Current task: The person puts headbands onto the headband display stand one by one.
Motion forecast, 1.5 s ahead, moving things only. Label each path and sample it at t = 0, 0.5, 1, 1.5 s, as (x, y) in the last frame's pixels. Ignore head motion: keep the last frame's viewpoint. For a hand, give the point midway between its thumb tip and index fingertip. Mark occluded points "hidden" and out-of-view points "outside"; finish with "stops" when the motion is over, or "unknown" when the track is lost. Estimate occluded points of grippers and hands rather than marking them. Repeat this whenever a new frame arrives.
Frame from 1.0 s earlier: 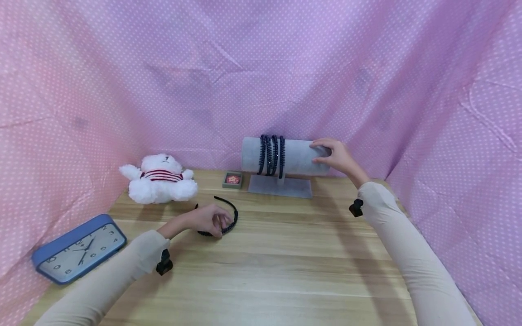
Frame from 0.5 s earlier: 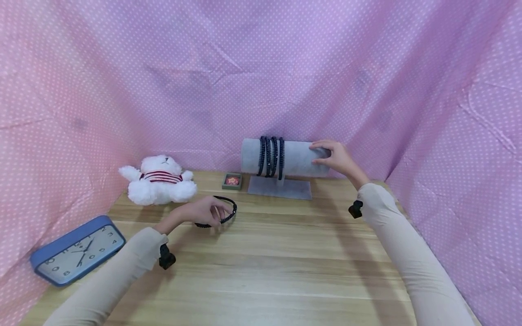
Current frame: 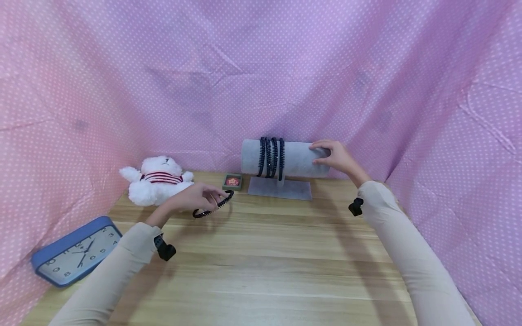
black toothed headband: (214, 205) (215, 201) (220, 195) (219, 189)
left hand: (218, 205) (218, 198) (219, 190) (216, 180)

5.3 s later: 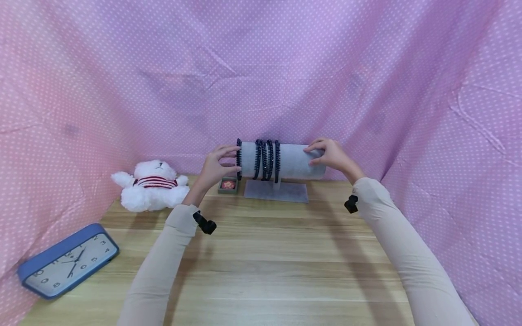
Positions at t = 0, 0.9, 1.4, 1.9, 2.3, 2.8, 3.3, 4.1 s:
left hand: (237, 158) (241, 158) (244, 158) (246, 156) (247, 154) unknown

